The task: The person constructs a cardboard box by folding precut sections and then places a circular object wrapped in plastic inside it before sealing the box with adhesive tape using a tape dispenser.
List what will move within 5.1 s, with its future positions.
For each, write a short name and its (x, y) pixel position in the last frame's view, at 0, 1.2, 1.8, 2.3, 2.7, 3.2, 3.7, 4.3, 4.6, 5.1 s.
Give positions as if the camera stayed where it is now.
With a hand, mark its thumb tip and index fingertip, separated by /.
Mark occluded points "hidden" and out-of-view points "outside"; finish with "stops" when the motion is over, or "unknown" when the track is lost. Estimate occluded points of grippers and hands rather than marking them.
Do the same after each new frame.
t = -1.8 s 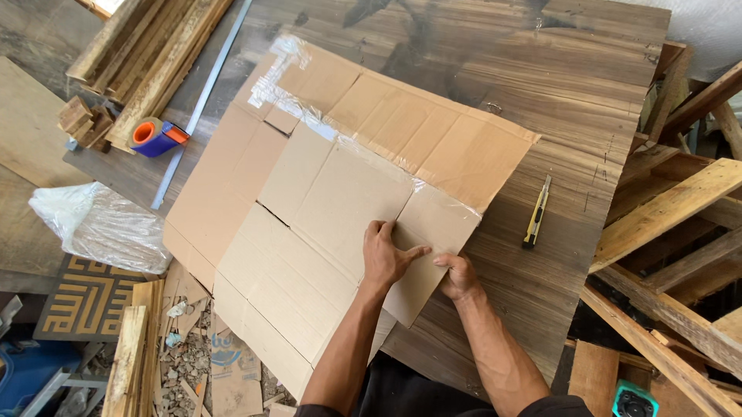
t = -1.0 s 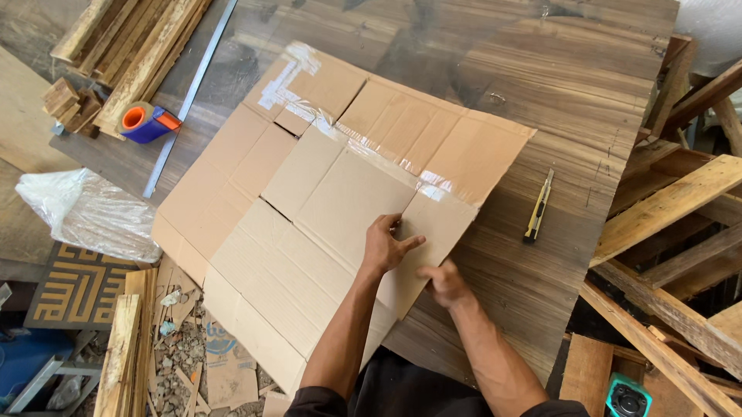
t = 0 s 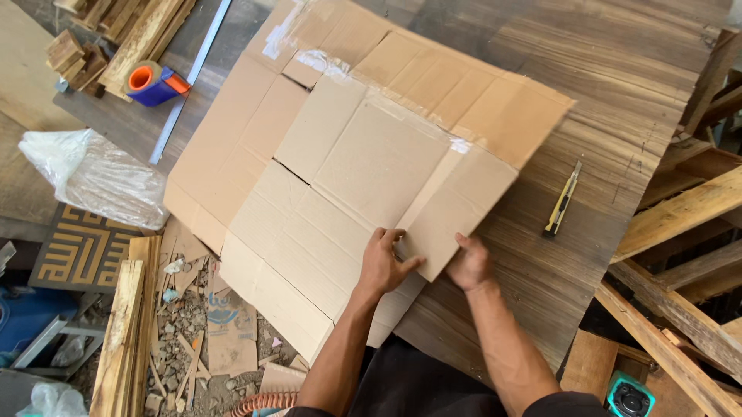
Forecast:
taped flattened cardboard box: (345, 162) (359, 169) (354, 163) (351, 161) (349, 165) (346, 170) (342, 188) (341, 190) (339, 190) (338, 180)
left hand: (423, 253)/(404, 236) (502, 190)/(463, 153) (483, 190)/(475, 181) (479, 197)/(477, 196) (450, 247)/(436, 226) (422, 262)/(414, 259) (404, 269)/(400, 256) (409, 261)/(403, 255) (418, 262)/(403, 255) (414, 238)/(407, 242)
right hand: (456, 228)/(445, 210) (490, 203)/(495, 175) (481, 181)/(488, 171) (514, 160)/(506, 177) (515, 161)/(508, 182) (519, 158)/(505, 171) (418, 235)/(429, 236) (402, 233)/(422, 224) (416, 235)/(423, 235) (432, 220)/(461, 224)

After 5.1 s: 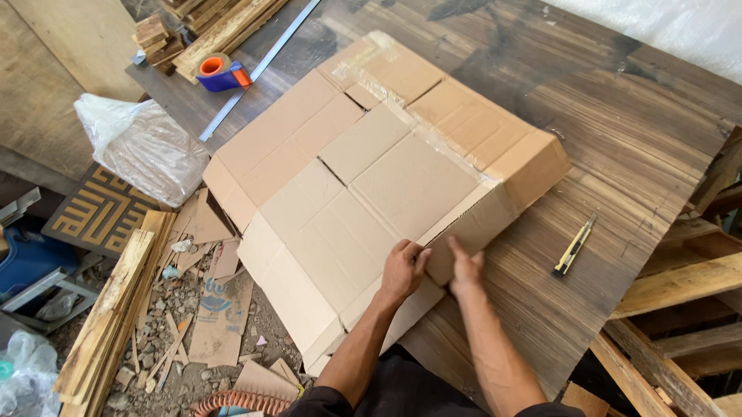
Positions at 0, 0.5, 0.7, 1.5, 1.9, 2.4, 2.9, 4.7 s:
taped flattened cardboard box: (369, 185) (363, 190) (362, 183) (357, 176) (354, 173) (349, 170) (343, 169) (313, 138)
left hand: (429, 250)/(422, 253) (390, 275)/(371, 259) (390, 273)/(374, 253) (345, 267)/(344, 245) (339, 245)/(344, 220) (249, 185)/(245, 159) (238, 178)/(223, 148) (223, 167)/(227, 158)
right hand: (447, 238)/(472, 251) (409, 269)/(453, 241) (396, 279)/(422, 247) (369, 245)/(389, 224) (352, 244)/(378, 235) (349, 239)/(381, 236) (316, 208)/(353, 205) (244, 161)/(276, 159)

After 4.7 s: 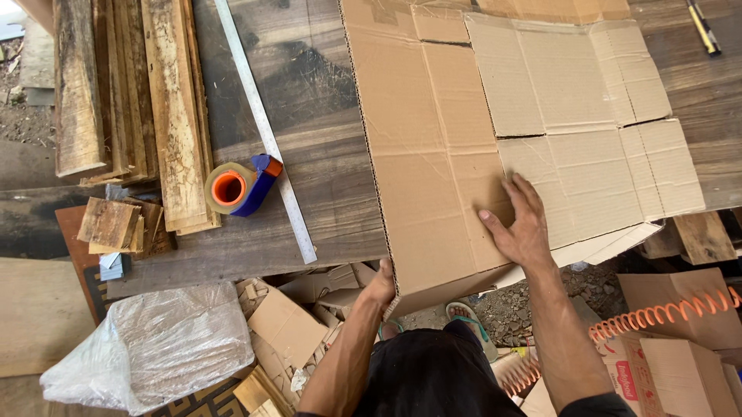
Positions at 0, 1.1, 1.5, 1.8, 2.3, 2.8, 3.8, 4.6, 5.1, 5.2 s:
taped flattened cardboard box: (510, 127) (501, 133) (513, 124) (523, 123) (530, 113) (560, 111) (623, 108) outside outside outside
left hand: (379, 261)/(389, 246) (360, 248)/(350, 235) (343, 230)/(348, 220) (355, 240)/(358, 240) (357, 230)/(366, 217) (405, 258)/(412, 251) (478, 233)/(417, 182) (556, 99)/(551, 96) outside unknown
right hand: (479, 214)/(504, 181) (419, 294)/(427, 252) (428, 255)/(429, 222) (423, 249)/(435, 208) (440, 271)/(446, 190) (478, 254)/(492, 184) (546, 258)/(558, 148) (718, 142)/outside unknown

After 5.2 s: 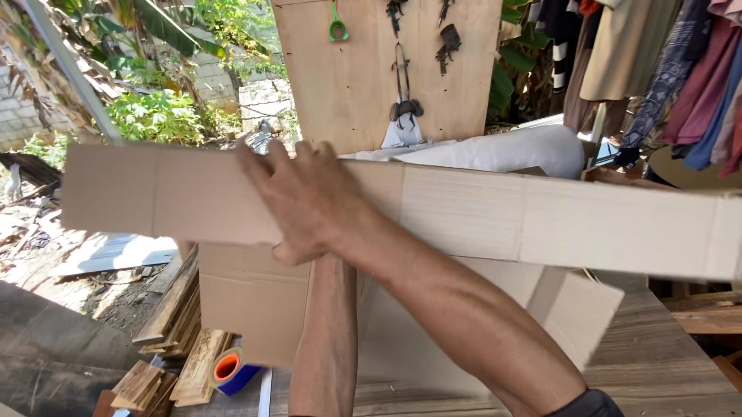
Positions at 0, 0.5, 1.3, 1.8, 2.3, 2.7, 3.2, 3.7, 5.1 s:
taped flattened cardboard box: (388, 237) (431, 195) (431, 302) (433, 301) (429, 280) (414, 268) (405, 265) (394, 259) (384, 283)
left hand: (350, 207)/(350, 190) (345, 253)/(327, 236) (361, 405)/(365, 406) (343, 372)/(344, 379) (371, 328)/(335, 342) (412, 314)/(386, 325) (396, 318)/(366, 323) (396, 327)/(369, 332) (339, 350)/(336, 340)
right hand: (276, 255)/(242, 138) (333, 285)/(292, 255) outside/(367, 375) (476, 377)/(503, 333) (456, 350)/(479, 338) (413, 335)/(428, 324) (469, 346)/(503, 346) (435, 360)/(448, 359) (444, 345)/(449, 351)

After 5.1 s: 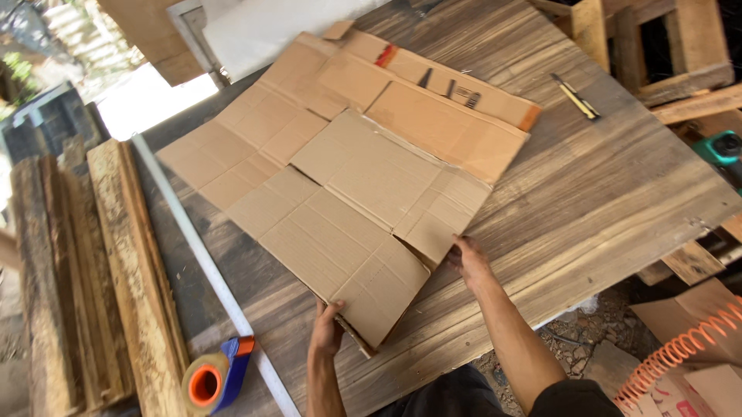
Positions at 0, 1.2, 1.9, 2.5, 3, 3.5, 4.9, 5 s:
taped flattened cardboard box: (342, 185) (354, 210) (318, 195) stops
round white sign wrapped in plastic: (540, 319) (540, 319) (540, 319) (542, 305) (551, 312) (551, 327) (685, 327) (675, 291)
left hand: (341, 299)/(326, 283) (344, 289)/(319, 272) (549, 359)/(552, 347) (546, 355)/(535, 315) (555, 356)/(532, 313) (544, 373)/(522, 321) outside outside
right hand: (452, 237)/(454, 238) (479, 267)/(489, 265) (556, 320)/(558, 323) outside (594, 308)/(602, 301) (610, 314)/(625, 311) outside outside

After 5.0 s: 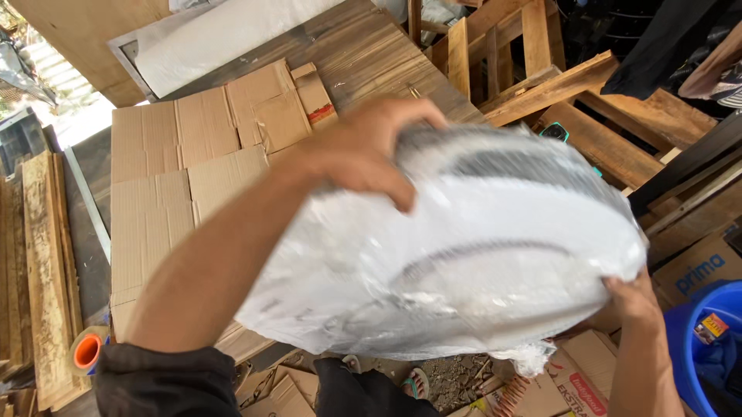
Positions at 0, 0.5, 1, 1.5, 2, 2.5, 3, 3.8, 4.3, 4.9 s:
taped flattened cardboard box: (209, 180) (209, 180) (209, 180) (209, 180) (209, 180) (209, 180) (209, 180) (209, 180) (222, 202) (215, 201)
round white sign wrapped in plastic: (446, 243) (387, 173) (343, 164) (331, 178) (339, 172) (344, 177) (334, 154) (339, 142) (391, 118) (405, 122)
left hand: (405, 214)/(446, 144) (256, 93)/(250, 45) (243, 90)/(229, 84) (330, 152)/(299, 137) (284, 253)/(243, 278) (318, 266)/(309, 283) (339, 238)/(309, 271) (397, 211)/(364, 257) (323, 246)/(324, 251) (281, 247)/(278, 250)
right hand: (612, 286)/(614, 231) (509, 100)/(549, 70) (379, 42)/(408, 45) (362, 87)/(390, 93) (413, 143)/(424, 120) (469, 225)/(445, 162) (443, 180)/(427, 138) (451, 149)/(432, 101) (506, 138)/(492, 88) (523, 140)/(509, 88)

